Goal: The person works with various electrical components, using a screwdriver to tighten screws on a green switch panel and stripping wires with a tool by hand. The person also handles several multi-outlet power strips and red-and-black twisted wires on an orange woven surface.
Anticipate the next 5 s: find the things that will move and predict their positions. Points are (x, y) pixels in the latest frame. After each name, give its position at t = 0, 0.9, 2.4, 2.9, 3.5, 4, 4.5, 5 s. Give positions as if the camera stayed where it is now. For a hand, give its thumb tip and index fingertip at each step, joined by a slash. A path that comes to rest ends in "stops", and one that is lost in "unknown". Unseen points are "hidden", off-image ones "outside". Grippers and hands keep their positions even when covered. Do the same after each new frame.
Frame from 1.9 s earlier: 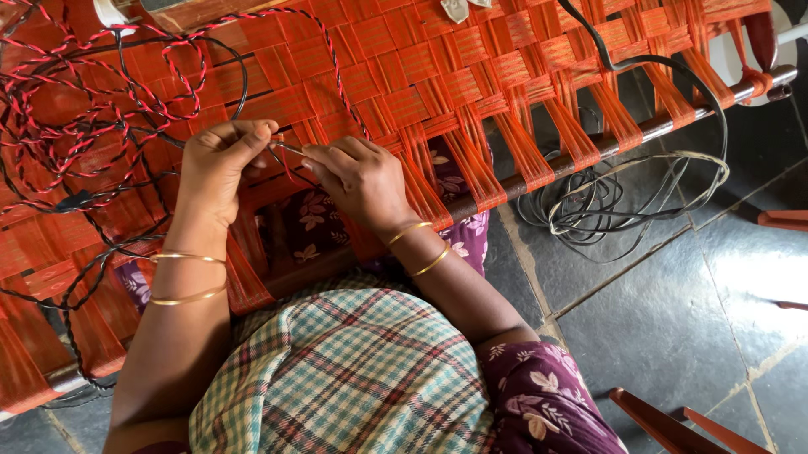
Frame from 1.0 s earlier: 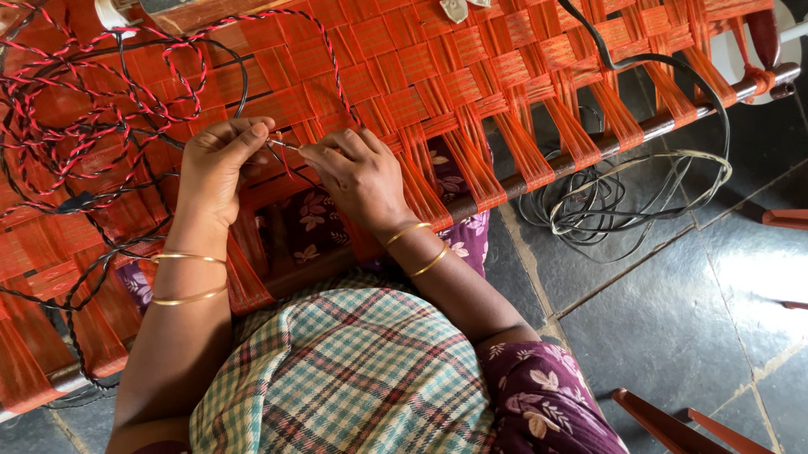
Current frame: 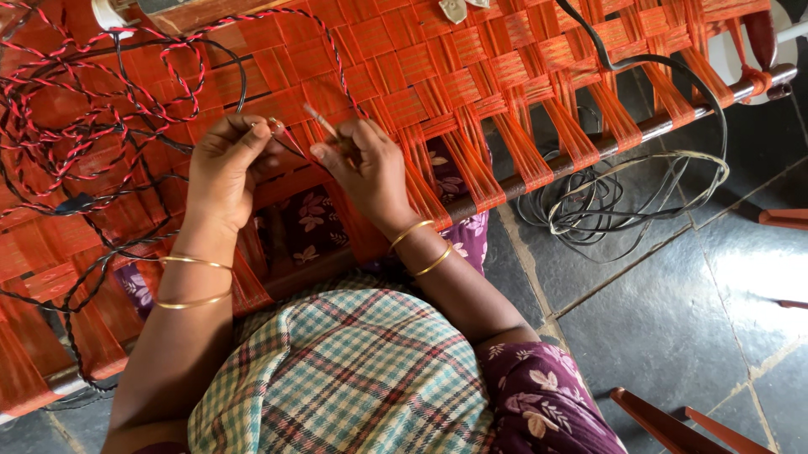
small yellow-handled screwdriver: (328, 129) (274, 36) (272, 36) (268, 33) (265, 45) (277, 34) (271, 33) (270, 34)
two-pin plug insert on red-and-black twisted wire: (275, 127) (212, 33) (225, 30) (228, 31) (223, 40) (234, 47) stops
left hand: (261, 130)/(258, 128) (197, 41)/(193, 37) (206, 38)/(201, 24) (215, 58)/(182, 13) (211, 41)/(232, 46) (225, 45)/(236, 53) (214, 41)/(227, 41) (220, 45)/(228, 50)
right hand: (317, 147)/(337, 142) (246, 63)/(254, 56) (252, 58)/(254, 53) (249, 58)/(250, 53) (245, 70)/(251, 66) (255, 57)/(256, 53) (250, 54)/(254, 52) (250, 58)/(243, 32)

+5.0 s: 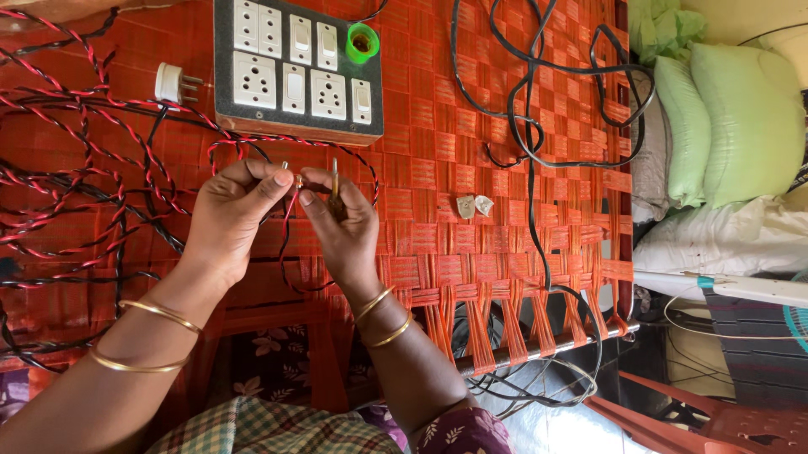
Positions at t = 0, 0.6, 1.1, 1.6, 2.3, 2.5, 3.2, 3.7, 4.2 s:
small yellow-handled screwdriver: (335, 187) (331, 193) (324, 186) (316, 186) (336, 180) (375, 172) (500, 236) (493, 210) hidden
two-pin plug insert on red-and-black twisted wire: (293, 178) (295, 182) (284, 171) (286, 175) (286, 168) (289, 171) (294, 183) (299, 187) (311, 193)
white plug cover half: (484, 204) (484, 204) (484, 204) (484, 204) (484, 204) (484, 204) (484, 204) (482, 205) (461, 185)
left hand: (281, 176)/(282, 179) (289, 182)/(287, 186) (276, 174)/(270, 172) (280, 177)/(276, 177) (279, 175)/(277, 171) (280, 170)/(281, 175) (294, 183)/(301, 180) (291, 191)/(303, 181) (300, 203)/(305, 189)
right hand: (306, 198)/(310, 174) (308, 194)/(310, 180) (304, 195)/(305, 186) (300, 195)/(302, 194) (312, 189)/(312, 186) (355, 175)/(357, 179) (492, 231)/(494, 231) (483, 207)/(498, 198) (466, 190)/(470, 184)

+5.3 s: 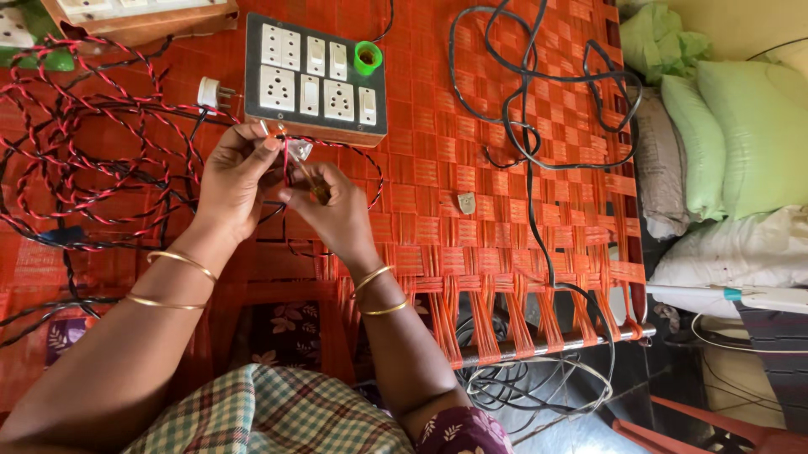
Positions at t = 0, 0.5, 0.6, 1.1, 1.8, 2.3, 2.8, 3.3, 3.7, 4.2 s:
small yellow-handled screwdriver: (316, 187) (394, 153) (415, 154) (432, 161) (364, 156) (352, 153) (352, 164) (339, 172) stops
two-pin plug insert on red-and-black twisted wire: (275, 134) (365, 98) (387, 97) (399, 109) (316, 115) (302, 121) (298, 132) (285, 134) stops
white plug cover half: (299, 149) (299, 149) (309, 153) (321, 153) (274, 149) (265, 163) (277, 145) (294, 148) (297, 148) (301, 151)
left hand: (272, 141)/(265, 135) (279, 158)/(282, 142) (298, 166)/(307, 154) (323, 160)/(312, 164) (245, 141)/(262, 145) (237, 124)/(273, 127) (270, 142)/(281, 122) (293, 159)/(289, 124) (296, 160)/(290, 124) (283, 148)/(299, 144)
right hand: (282, 194)/(299, 180) (370, 157)/(375, 151) (391, 156)/(394, 152) (412, 169)/(408, 160) (346, 168)/(344, 167) (330, 169)/(329, 164) (330, 178)/(330, 172) (313, 184)/(314, 179) stops

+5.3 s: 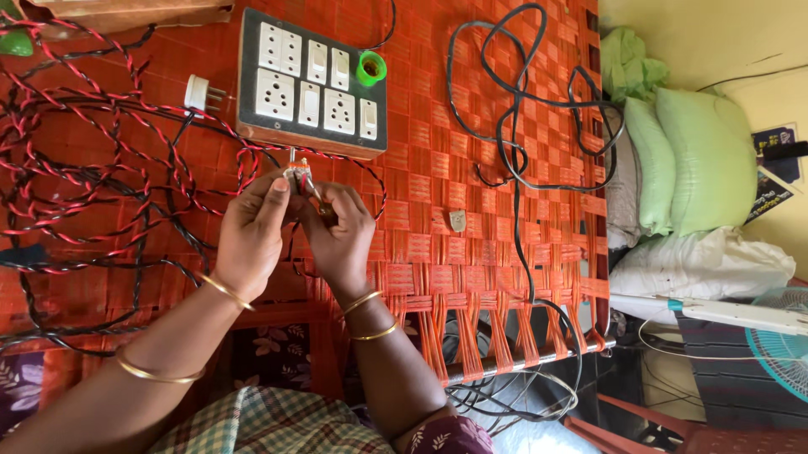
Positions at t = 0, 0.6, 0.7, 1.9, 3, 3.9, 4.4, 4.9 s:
small yellow-handled screwdriver: (321, 202) (336, 199) (350, 200) (333, 227) (341, 219) (345, 226) stops
two-pin plug insert on red-and-black twisted wire: (298, 165) (310, 181) (330, 181) (307, 187) (311, 191) stops
white plug cover half: (298, 178) (307, 188) (302, 184) (300, 189) (304, 188) stops
left hand: (283, 183)/(305, 174) (308, 202)/(316, 181) (307, 202)/(312, 179) (302, 209)/(309, 179) (308, 208)/(315, 166) (314, 212)/(320, 171) stops
right hand: (299, 200)/(312, 185) (319, 203)/(327, 199) (325, 200)/(333, 199) (331, 212)/(325, 193) (332, 207)/(325, 194) (338, 209)/(331, 200) (333, 207)/(333, 190) (330, 208)/(330, 189)

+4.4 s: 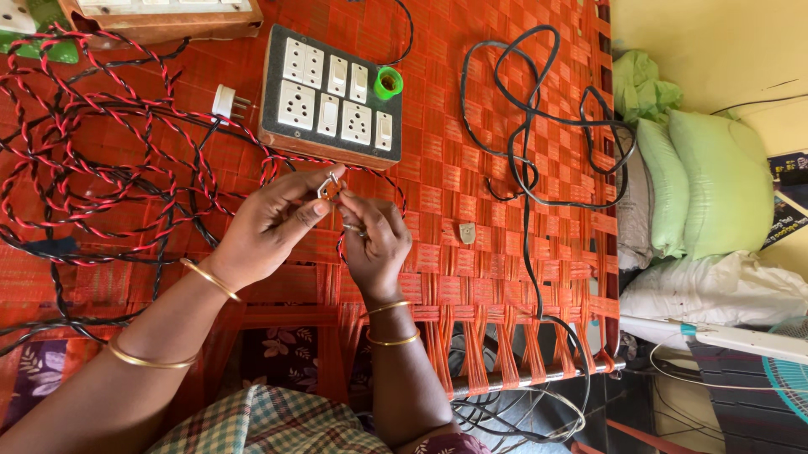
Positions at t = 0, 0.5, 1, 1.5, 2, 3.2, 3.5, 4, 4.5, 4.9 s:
small yellow-handled screwdriver: (357, 228) (356, 232) (361, 239) (358, 235) (337, 227) (335, 217) (305, 232) (333, 189) (414, 216) (411, 248)
two-pin plug insert on red-and-black twisted wire: (331, 188) (331, 191) (333, 195) (333, 192) (325, 184) (302, 169) (294, 172) (305, 176) (300, 179) (306, 185)
white plug cover half: (323, 189) (324, 191) (327, 191) (326, 191) (318, 184) (309, 182) (301, 187) (311, 191) (309, 195) (315, 203)
left hand: (326, 206)/(337, 171) (328, 211)/(339, 173) (327, 212)/(341, 174) (328, 213)/(341, 173) (321, 203)/(333, 169) (295, 171)/(313, 168) (286, 173)/(299, 171) (294, 178)/(309, 179) (298, 177)/(307, 178) (307, 185)/(315, 185)
right hand: (348, 209)/(349, 192) (346, 210)/(347, 191) (346, 210)/(349, 197) (347, 211)/(345, 195) (341, 209)/(336, 188) (316, 209)/(326, 194) (319, 218)/(321, 201) (318, 216)/(325, 203) (414, 237)/(432, 218) (462, 253)/(465, 246)

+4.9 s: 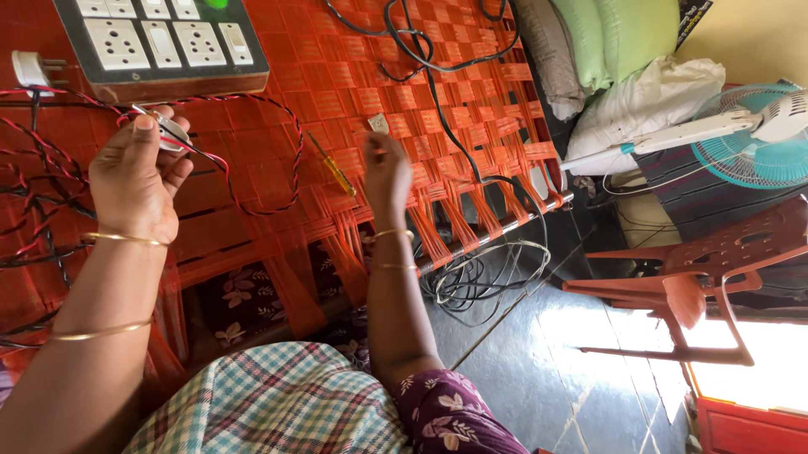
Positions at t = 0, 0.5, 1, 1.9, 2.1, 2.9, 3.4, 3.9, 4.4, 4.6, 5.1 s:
two-pin plug insert on red-and-black twisted wire: (150, 119) (154, 115) (157, 114) (156, 114) (156, 114) (156, 117) (162, 122) (172, 119) (178, 120) (180, 122) (187, 121)
white plug cover half: (377, 124) (376, 122) (375, 121) (400, 125) (400, 133) (318, 109) (185, 137) (191, 135) (197, 132) stops
left hand: (147, 116)/(162, 117) (150, 115)/(163, 117) (152, 114)/(168, 116) (153, 114)/(168, 115) (151, 113)/(167, 113) (150, 121)/(171, 118) (157, 128)/(177, 116) (164, 126)/(184, 117) (164, 126)/(191, 123) (168, 127)/(195, 129) (206, 140)/(201, 113)
right hand: (365, 141)/(366, 134) (386, 122)/(392, 122) (369, 133)/(385, 109) (395, 122)/(407, 110) (407, 137)/(405, 128) (317, 113)/(325, 99) (188, 152)/(187, 117) (194, 150)/(188, 115) (197, 146)/(184, 111) (200, 150)/(185, 113) (211, 149)/(200, 114)

